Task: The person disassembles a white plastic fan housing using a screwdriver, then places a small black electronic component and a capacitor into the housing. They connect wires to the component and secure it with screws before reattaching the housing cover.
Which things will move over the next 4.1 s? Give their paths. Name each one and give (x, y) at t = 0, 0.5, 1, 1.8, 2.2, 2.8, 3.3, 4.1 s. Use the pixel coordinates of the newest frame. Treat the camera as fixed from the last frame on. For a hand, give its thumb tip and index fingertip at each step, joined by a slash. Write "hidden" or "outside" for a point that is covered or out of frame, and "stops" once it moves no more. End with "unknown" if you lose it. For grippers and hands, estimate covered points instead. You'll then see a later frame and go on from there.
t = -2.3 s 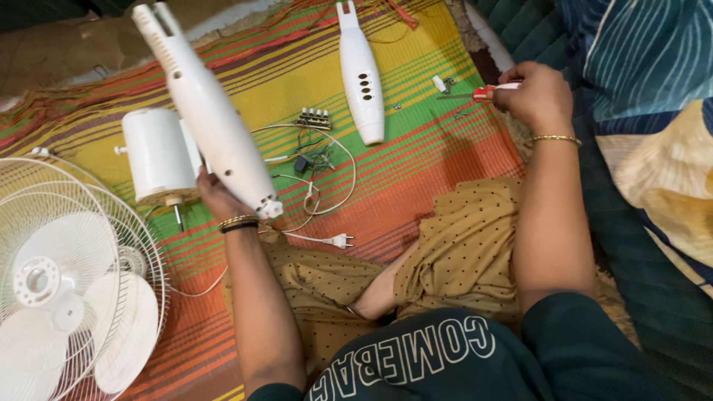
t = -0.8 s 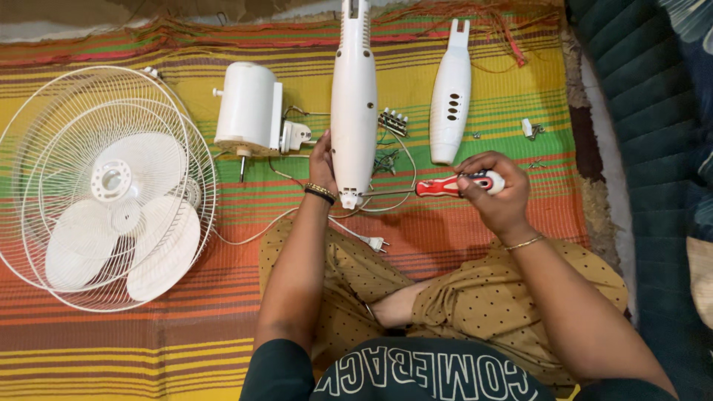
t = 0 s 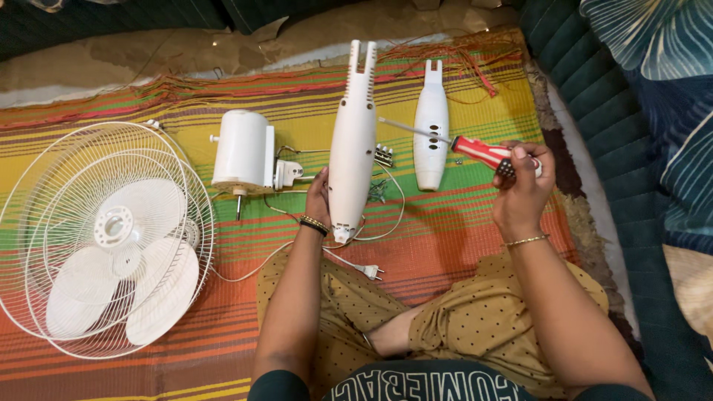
red and white screwdriver: (466, 146) (460, 146) (408, 193) (373, 223) (378, 215) (375, 200) (377, 206) (380, 191)
long white fan housing half: (353, 145) (364, 144) (339, 136) (342, 134) (350, 135) (325, 135) (326, 134) (340, 153)
left hand: (324, 169)/(339, 167) (336, 170)/(328, 187) (311, 166)/(324, 175) (311, 167)/(325, 173) (314, 167)/(326, 178) (298, 167)/(306, 179) (298, 164)/(307, 175) (315, 163)/(325, 173)
right hand: (521, 150)/(522, 149) (510, 153)/(514, 150) (445, 191)/(455, 183) (396, 253)/(405, 242) (396, 243)/(406, 230) (393, 214)/(400, 194) (395, 225)/(394, 209) (423, 193)/(395, 188)

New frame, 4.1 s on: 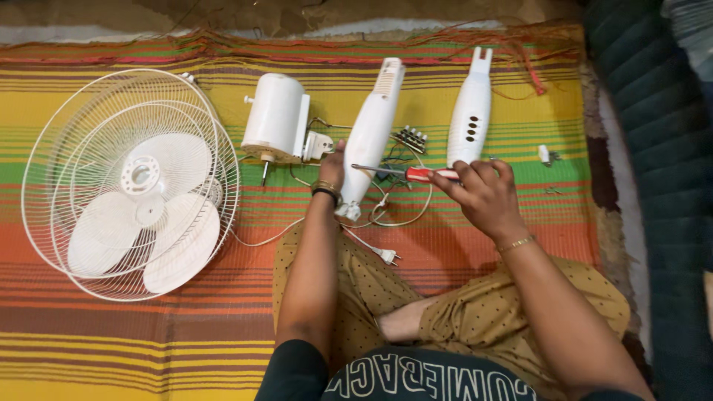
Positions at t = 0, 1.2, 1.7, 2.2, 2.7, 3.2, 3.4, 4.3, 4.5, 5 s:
red and white screwdriver: (416, 175) (543, 234) outside outside outside outside (495, 354) (428, 225) (426, 228) (423, 217)
long white fan housing half: (371, 136) (360, 252) (419, 344) (302, 378) (274, 342) (254, 204) (241, 146) (321, 103) (339, 107) (352, 107)
left hand: (345, 142)/(352, 154) (440, 319)/(412, 276) outside/(409, 342) outside/(407, 398) (398, 356)/(382, 338) (372, 221)/(354, 197) (344, 168)/(324, 148) (337, 165)/(342, 158) (336, 169)/(342, 160) (350, 168)/(350, 157)
right hand: (460, 183)/(432, 174) (518, 282)/(515, 256) outside outside outside outside (505, 387)/(538, 386) (449, 256)/(449, 230) (451, 255)/(448, 231) (437, 235)/(439, 216)

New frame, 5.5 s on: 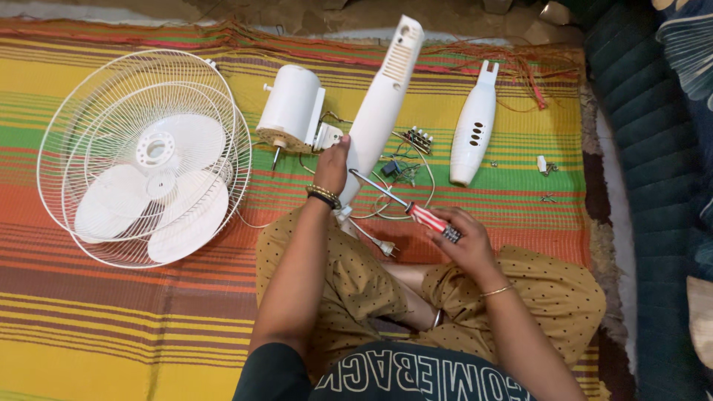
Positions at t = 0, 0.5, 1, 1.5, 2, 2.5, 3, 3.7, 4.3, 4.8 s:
red and white screwdriver: (419, 214) (423, 214) (420, 212) (416, 212) (416, 218) (420, 168) (420, 157) (412, 174) (403, 182) (432, 167)
long white fan housing half: (379, 115) (378, 139) (381, 142) (386, 136) (397, 131) (372, 135) (366, 127) (358, 118) (355, 127) (353, 135)
left hand: (345, 140)/(348, 154) (340, 133)/(350, 150) (346, 130)/(350, 157) (357, 132)/(353, 164) (371, 138)/(368, 153) (352, 139)/(354, 158) (346, 132)/(356, 147) (336, 129)/(346, 139) (334, 128)/(338, 141) (319, 117)/(348, 115)
right hand: (430, 235)/(434, 213) (432, 233)/(442, 215) (432, 231)/(440, 215) (429, 229)/(436, 215) (419, 231)/(425, 220) (461, 146)/(458, 136) (458, 145)/(462, 158) (428, 179)/(427, 173) (411, 197)/(412, 176) (444, 172)/(440, 166)

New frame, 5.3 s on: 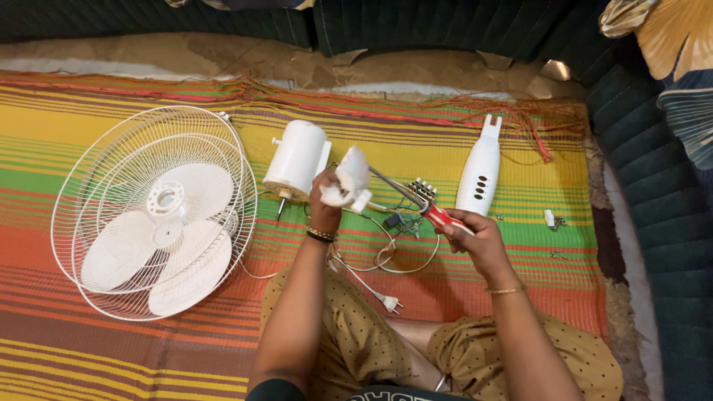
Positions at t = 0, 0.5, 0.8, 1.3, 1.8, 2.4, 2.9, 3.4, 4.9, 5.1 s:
red and white screwdriver: (435, 215) (421, 200) (419, 197) (404, 199) (396, 198) (395, 215) (408, 208) (405, 209) (419, 193) (421, 202)
long white fan housing half: (350, 178) (338, 174) (333, 166) (325, 165) (317, 160) (320, 160) (312, 161) (313, 162) (338, 167) (342, 165)
left hand: (342, 190)/(340, 173) (330, 169)/(331, 180) (320, 171)/(330, 175) (304, 172)/(324, 171) (300, 168)/(316, 174) (308, 169)/(316, 174) (287, 173)/(307, 176) (285, 175)/(308, 174) (334, 162)/(331, 178) (336, 163)/(331, 177)
right hand: (447, 224)/(441, 211) (442, 207)/(454, 182) (453, 204)/(444, 211) (421, 236)/(439, 204) (422, 234)/(407, 217) (409, 237)/(411, 214) (420, 233)/(425, 210) (420, 232)/(422, 214) (467, 198)/(448, 193) (435, 217)/(430, 215)

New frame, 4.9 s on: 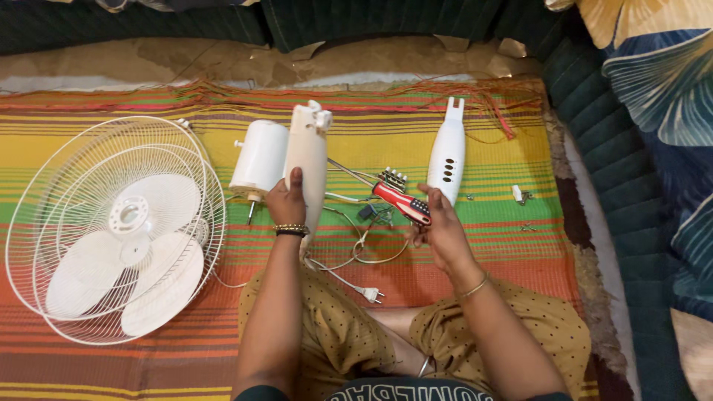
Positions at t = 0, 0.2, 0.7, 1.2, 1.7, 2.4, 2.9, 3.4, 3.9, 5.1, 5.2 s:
red and white screwdriver: (385, 193) (388, 201) (385, 192) (499, 215) (466, 263) (461, 277) stops
long white fan housing half: (305, 173) (309, 171) (298, 168) (279, 180) (286, 188) (295, 195) (298, 201) (319, 208) (330, 211) (221, 212) (227, 215)
left hand: (299, 168)/(300, 185) (301, 170)/(300, 184) (285, 167)/(287, 185) (238, 187)/(259, 163) (244, 191)/(264, 170) (259, 193)/(276, 172) (264, 202)/(280, 182) (282, 203)/(303, 186) (294, 198)/(316, 189) (247, 221)/(243, 225) (257, 222)/(249, 225)
right hand: (435, 192)/(417, 189) (405, 214)/(401, 213) (395, 216)/(408, 194) (529, 210)/(528, 208) (491, 258)/(481, 246) outside outside (450, 195)/(467, 183) (418, 223)/(453, 193) (448, 208)/(453, 193) (450, 211)/(452, 194)

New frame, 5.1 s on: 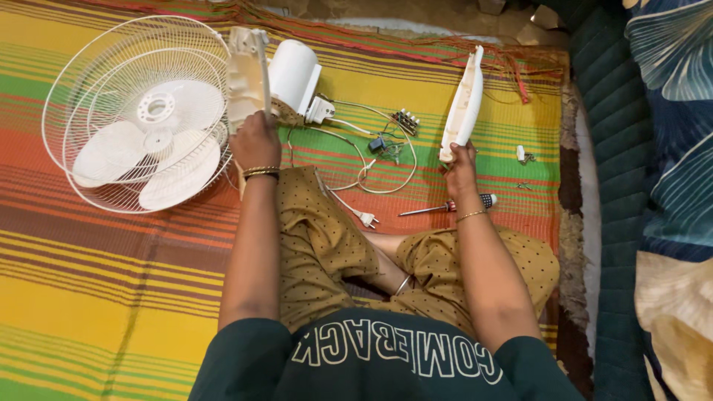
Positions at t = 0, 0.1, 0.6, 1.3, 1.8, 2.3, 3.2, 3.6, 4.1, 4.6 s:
long white fan housing half: (250, 98) (252, 105) (256, 138) (261, 152) stops
white housing cover with four button holes: (463, 106) (462, 107) (448, 109) (454, 93) (378, 92) (398, 96) (450, 105) (443, 105) (442, 109) (435, 109)
small black capacitor: (377, 145) (377, 145) (377, 145) (377, 145) (377, 145) (376, 150) (376, 157) (355, 184) (342, 184) (348, 183)
left hand: (270, 118)/(265, 122) (277, 124)/(268, 127) (286, 151)/(275, 153) (343, 131)/(340, 123) (378, 128)/(383, 123) (389, 142)/(395, 140) (381, 163)/(375, 145) (357, 187)/(357, 162) (346, 177)/(340, 183) (351, 181)/(345, 172)
right hand: (454, 145)/(460, 136) (455, 148)/(460, 137) (449, 154)/(456, 138) (433, 159)/(449, 136) (406, 171)/(422, 133) (404, 163)/(430, 134) (437, 151)/(449, 140) (434, 153)/(445, 140) (435, 153)/(444, 140) (435, 155)/(432, 138)

